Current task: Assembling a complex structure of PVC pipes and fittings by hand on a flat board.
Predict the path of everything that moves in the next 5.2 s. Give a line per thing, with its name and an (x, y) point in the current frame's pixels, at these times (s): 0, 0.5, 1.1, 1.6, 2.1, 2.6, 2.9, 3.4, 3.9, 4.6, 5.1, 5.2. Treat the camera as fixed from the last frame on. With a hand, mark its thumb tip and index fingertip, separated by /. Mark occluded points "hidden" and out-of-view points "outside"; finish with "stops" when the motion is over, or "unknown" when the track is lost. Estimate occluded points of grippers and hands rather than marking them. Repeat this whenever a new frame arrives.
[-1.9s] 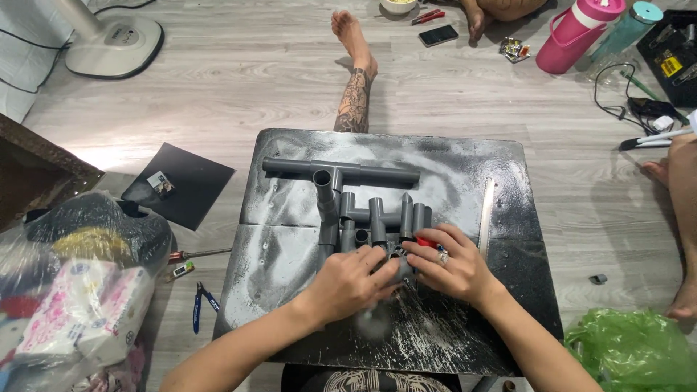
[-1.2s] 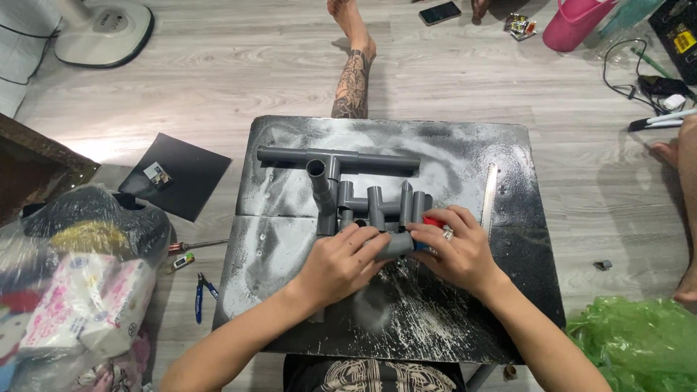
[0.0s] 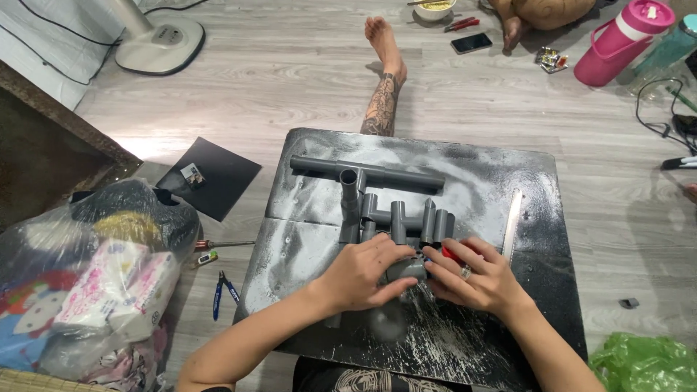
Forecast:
blue plastic tap with red handle: (440, 257) (523, 204) (509, 212) (500, 213) (492, 214) stops
short gray threaded adapter: (405, 269) (406, 244) (478, 229) (472, 231) stops
gray pipe with wider sleeve: (350, 193) (350, 193) (350, 193) (350, 193) (340, 179) (351, 183) (444, 220) (420, 113) (361, 176) (358, 232) stops
long gray straight pipe: (339, 292) (339, 292) (339, 292) (339, 292) (322, 286) (294, 201) (345, 199) (380, 133) (490, 108) (391, 172) (372, 212) (371, 212)
gray tee fitting with pipe stub: (350, 224) (350, 224) (350, 224) (350, 224) (342, 217) (374, 197) (422, 223) (458, 184) (540, 164) (470, 198) (437, 226) (437, 227)
gray tee fitting: (364, 175) (364, 175) (364, 175) (364, 175) (362, 164) (449, 197) (500, 241) (520, 243) (576, 227) (535, 229) (513, 240) (512, 242)
gray pipe with end cap: (315, 166) (315, 166) (315, 166) (315, 166) (314, 152) (446, 131) (523, 179) (574, 186) (639, 195) (549, 172) (526, 174) (525, 174)
gray pipe with end cap: (417, 181) (417, 181) (417, 181) (417, 181) (417, 172) (455, 282) (486, 325) (475, 304) (526, 267) (521, 309) (508, 328) (504, 328)
left hand: (414, 280)/(414, 253) (407, 246)/(417, 227) (473, 235)/(481, 211) (442, 283)/(441, 289) (361, 198)/(351, 186) (378, 206)/(382, 191) (441, 237)/(461, 224) (456, 158)/(406, 105) (348, 200)/(340, 185) (339, 198)/(326, 179) (374, 211)/(363, 197) (372, 217)/(361, 198)
right hand: (432, 274)/(426, 262) (490, 214)/(505, 187) (488, 220)/(493, 202) (500, 208)/(501, 195) (489, 207)/(498, 190) (493, 236)/(484, 183) (496, 230)/(482, 220) (528, 217)/(519, 213) (595, 203)/(584, 198) (536, 207)/(526, 208) (505, 227)/(503, 221) (506, 230)/(503, 223)

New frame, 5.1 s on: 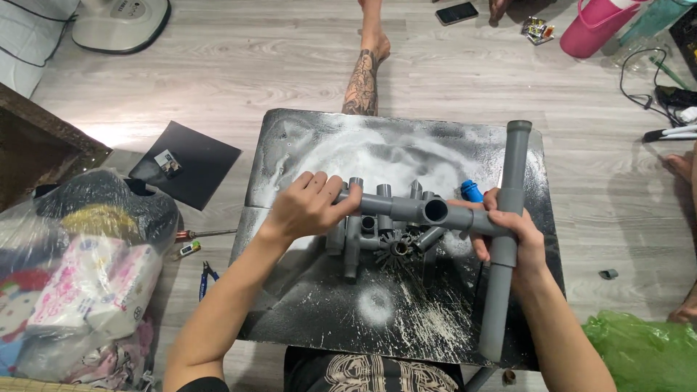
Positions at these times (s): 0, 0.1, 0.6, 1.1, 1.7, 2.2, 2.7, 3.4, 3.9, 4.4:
long gray straight pipe: (354, 203) (353, 203) (341, 214) (305, 181) (321, 222) stops
gray tee fitting with pipe stub: (425, 211) (424, 213) (423, 229) (464, 179) (413, 216) (404, 244) (390, 246) (311, 154) (315, 154) (313, 168)
gray tee fitting: (501, 224) (500, 226) (507, 233) (536, 210) (489, 227) (469, 238) (467, 252) (492, 218) (489, 217) (486, 217)
gray pipe with end cap: (515, 156) (513, 156) (535, 165) (577, 143) (503, 156) (477, 166) (473, 178) (508, 151) (503, 151) (498, 152)
gray pipe with end cap: (495, 311) (492, 312) (492, 289) (499, 279) (480, 309) (466, 315) (467, 316) (484, 300) stops
left hand: (359, 198)/(347, 183) (357, 204)/(346, 184) (349, 213)/(356, 206) (309, 187)/(303, 176) (318, 198)/(311, 166) (407, 261)/(389, 226) (407, 246)/(370, 259) (321, 155)/(298, 154) (326, 158)/(311, 137) (307, 169)/(308, 156)
right hand: (493, 211)/(491, 205) (494, 214)/(491, 206) (491, 235)/(497, 224) (531, 200)/(534, 194) (483, 215)/(479, 209) (462, 225)/(452, 208) (456, 241)/(452, 222) (492, 200)/(483, 191) (487, 199)/(479, 190) (481, 200)/(474, 192)

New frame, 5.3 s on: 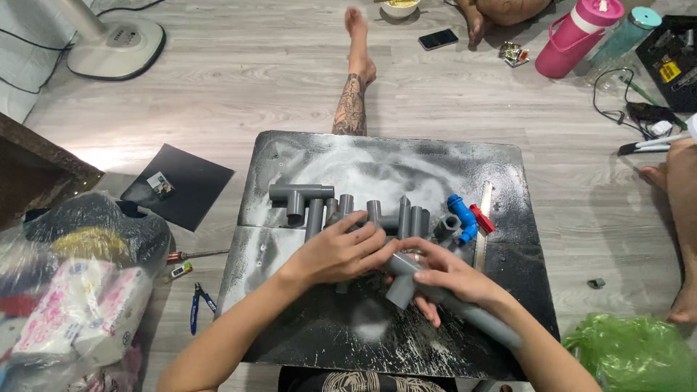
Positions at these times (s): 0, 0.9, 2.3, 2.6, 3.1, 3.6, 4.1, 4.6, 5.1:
gray tee fitting: (405, 274) (393, 250) (392, 244) (378, 259) (370, 232) (325, 194) (289, 188) (313, 202) (304, 202)
gray pipe with end cap: (354, 233) (341, 232) (320, 235) (324, 239) (343, 242) (330, 246) (321, 234) (342, 260) (340, 260)
gray pipe with end cap: (479, 318) (445, 255) (440, 259) (427, 265) (430, 245) (434, 269) (409, 263) (407, 275) (401, 283)
left hand: (383, 253)/(395, 238) (368, 238)/(358, 223) (364, 246)/(375, 233) (365, 257)/(369, 234) (378, 241)/(357, 224) (323, 210)/(349, 197) (284, 205)/(306, 187) (313, 227)/(329, 202) (312, 228)/(323, 200)
right hand: (418, 275)/(393, 247) (437, 274)/(430, 243) (427, 266)/(420, 247) (414, 275)/(410, 249) (435, 248)/(429, 235) (434, 259)/(417, 248) (407, 271)/(382, 253) (390, 289)/(374, 270) (397, 296)/(381, 269)

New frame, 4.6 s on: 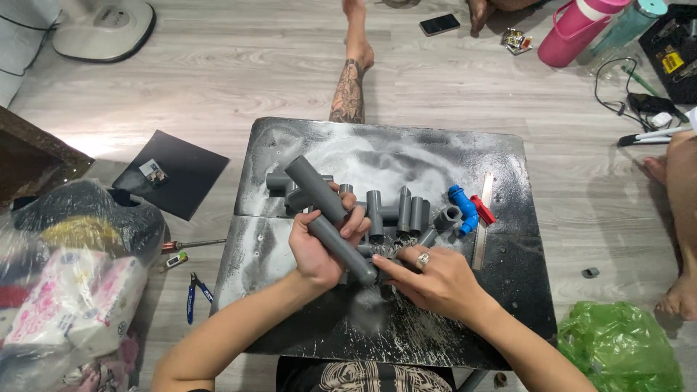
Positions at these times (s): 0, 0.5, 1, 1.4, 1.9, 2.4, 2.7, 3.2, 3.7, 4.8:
gray tee fitting: (314, 188) (304, 188) (308, 192) (327, 193) (343, 191) (294, 162) (285, 157) (297, 162) (303, 167) (321, 170)
gray pipe with end cap: (342, 248) (341, 248) (346, 251) (372, 238) (391, 240) (425, 204) (440, 210) (396, 323) (391, 301) (392, 292)
gray pipe with end cap: (408, 265) (403, 273) (403, 268) (423, 259) (448, 248) (473, 238) (502, 248) (439, 305) (486, 281) (436, 304)
left hand: (313, 214)/(330, 189) (311, 215)/(324, 186) (316, 218)/(329, 189) (331, 221)/(350, 192) (350, 224)/(366, 193) (316, 184)/(320, 166) (301, 180)/(308, 154) (299, 182)/(318, 154) (292, 183)/(327, 161) (317, 181)/(345, 170)
right hand: (390, 278)/(375, 259) (397, 285)/(382, 258) (391, 284)/(377, 262) (415, 258)/(406, 233) (420, 258)/(418, 228) (448, 229)/(453, 208) (469, 233)/(474, 215) (433, 315)/(422, 301) (437, 300)/(428, 284) (394, 355)/(395, 339)

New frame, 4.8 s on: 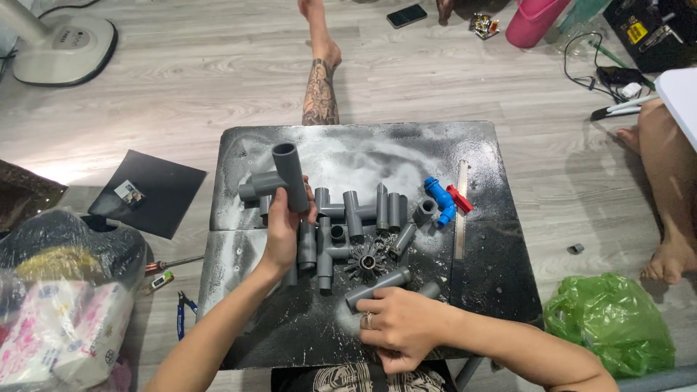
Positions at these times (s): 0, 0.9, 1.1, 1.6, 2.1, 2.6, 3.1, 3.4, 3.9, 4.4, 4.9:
gray tee fitting: (286, 179) (310, 180) (333, 197) (321, 174) (268, 150) (276, 157) (275, 158) (276, 158) (278, 156) (277, 161) (286, 152)
gray pipe with end cap: (419, 298) (430, 284) (426, 296) (414, 331) stops
left hand: (283, 190)/(312, 175) (319, 201)/(325, 196) (341, 215)/(332, 179) (316, 199)/(310, 166) (265, 172)/(253, 150) (261, 174)/(261, 164) (263, 175)/(256, 159) (264, 174)/(255, 157) (263, 175)/(256, 158) (266, 179)/(258, 156) (289, 198)/(282, 176)
right hand: (381, 355)/(381, 338) (393, 340)/(390, 336) (394, 310)/(404, 317) (398, 293)/(403, 301) (393, 290)/(394, 295) (390, 289)/(390, 294) (390, 291)/(393, 299) (391, 289)/(396, 298) (384, 296)/(388, 303) (387, 288)/(386, 296) (393, 265)/(393, 272)

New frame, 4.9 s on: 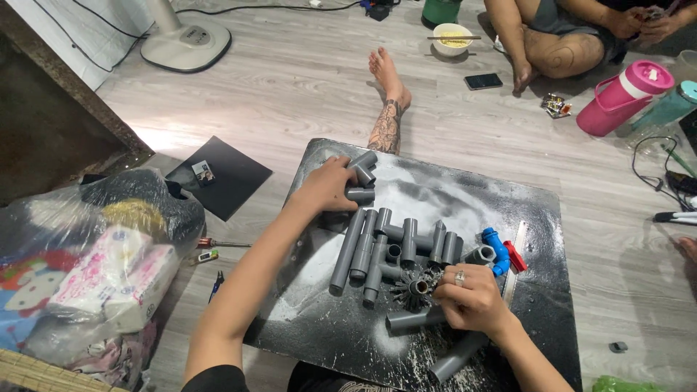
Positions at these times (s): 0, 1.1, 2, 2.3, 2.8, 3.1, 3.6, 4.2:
gray tee fitting with pipe stub: (351, 194) (434, 314) (440, 270) (435, 270) (432, 272) (435, 274) (442, 275) (444, 274)
gray tee fitting: (360, 167) (457, 282) (465, 273) (466, 274) (465, 273) (463, 276) (457, 275) (463, 289)
left hand: (351, 208)/(350, 186) (405, 306)/(412, 291) (427, 287)/(441, 260) (424, 284)/(441, 262) (424, 285)/(440, 262) (427, 288)/(440, 263) (427, 290)/(435, 265) (428, 293)/(431, 268)
right hand: (441, 294)/(442, 300) (448, 296)/(450, 260) (453, 292)/(463, 263) (453, 290)/(460, 263) (451, 288)/(454, 266) (450, 288)/(453, 268) (444, 291)/(447, 269) (430, 294)/(443, 276)

